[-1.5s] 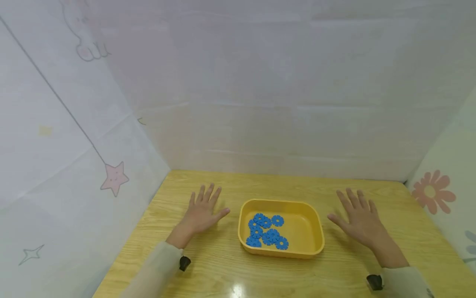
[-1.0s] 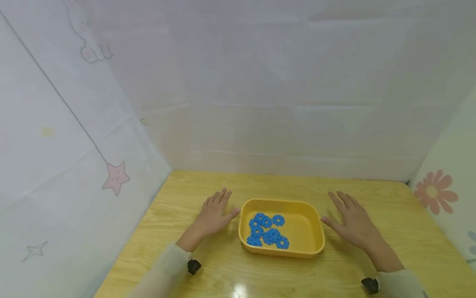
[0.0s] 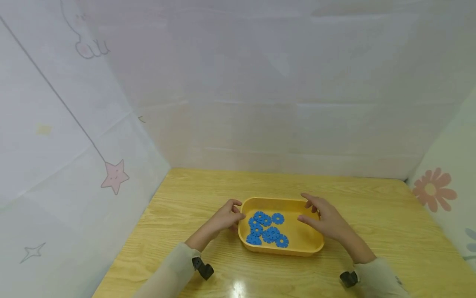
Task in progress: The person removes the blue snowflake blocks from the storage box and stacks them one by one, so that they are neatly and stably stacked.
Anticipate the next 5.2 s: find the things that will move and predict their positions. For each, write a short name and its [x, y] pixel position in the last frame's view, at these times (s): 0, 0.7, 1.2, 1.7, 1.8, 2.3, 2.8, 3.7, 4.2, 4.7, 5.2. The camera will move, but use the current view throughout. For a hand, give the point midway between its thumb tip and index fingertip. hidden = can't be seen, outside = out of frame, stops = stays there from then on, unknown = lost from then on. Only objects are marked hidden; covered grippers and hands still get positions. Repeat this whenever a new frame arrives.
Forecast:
blue snowflake block: [273, 233] [273, 233] [273, 233] [273, 233] [273, 233] [273, 233] [274, 233] [279, 219] [299, 213] [317, 211] [332, 211]
right hand: [294, 206] [275, 213] [268, 224] [267, 232] [266, 232] [265, 234] [265, 235] [273, 221] [292, 215] [311, 213] [326, 212]

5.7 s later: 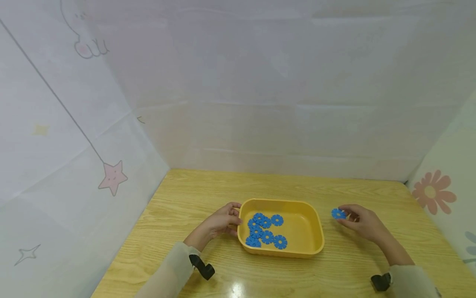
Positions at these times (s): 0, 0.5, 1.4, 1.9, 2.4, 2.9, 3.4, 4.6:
right hand: [332, 215] [332, 218] [331, 221] [326, 213] [305, 209] [289, 213] [279, 221] [272, 241]

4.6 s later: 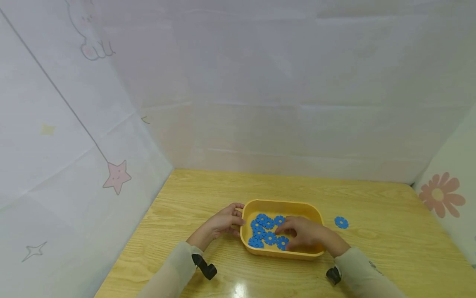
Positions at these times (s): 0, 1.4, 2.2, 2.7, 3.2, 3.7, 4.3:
blue snowflake block: [283, 243] [285, 241] [286, 241] [284, 236] [296, 221] [316, 215] [336, 213]
right hand: [274, 242] [278, 243] [278, 241] [276, 237] [289, 223] [310, 216] [330, 215]

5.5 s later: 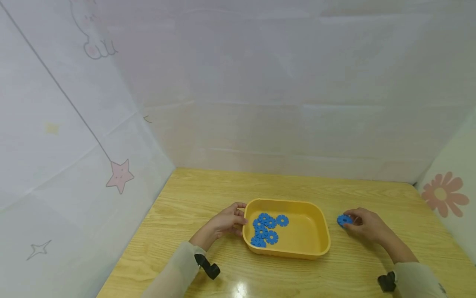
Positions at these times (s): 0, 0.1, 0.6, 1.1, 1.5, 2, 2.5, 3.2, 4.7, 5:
right hand: [337, 222] [337, 222] [336, 222] [336, 223] [336, 224] [336, 224] [337, 223] [338, 223] [293, 208] [288, 211]

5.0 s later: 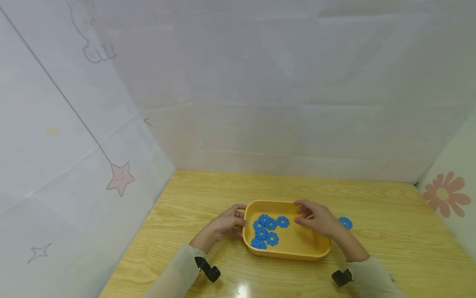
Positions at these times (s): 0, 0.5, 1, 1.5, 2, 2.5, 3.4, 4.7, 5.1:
blue snowflake block: [283, 222] [283, 222] [283, 222] [283, 222] [284, 224] [285, 225] [286, 226] [328, 212] [341, 213]
right hand: [288, 213] [279, 218] [276, 223] [275, 224] [276, 226] [278, 227] [278, 228] [321, 213] [334, 214]

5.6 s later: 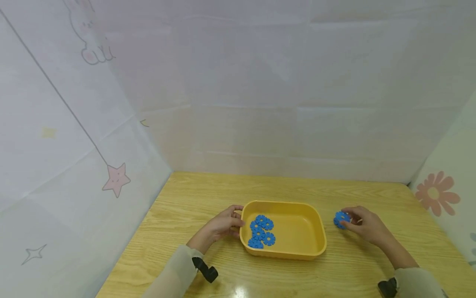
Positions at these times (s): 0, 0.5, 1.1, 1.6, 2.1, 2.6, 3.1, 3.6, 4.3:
right hand: [335, 218] [335, 221] [334, 223] [334, 223] [334, 223] [333, 223] [332, 223] [333, 223] [319, 209]

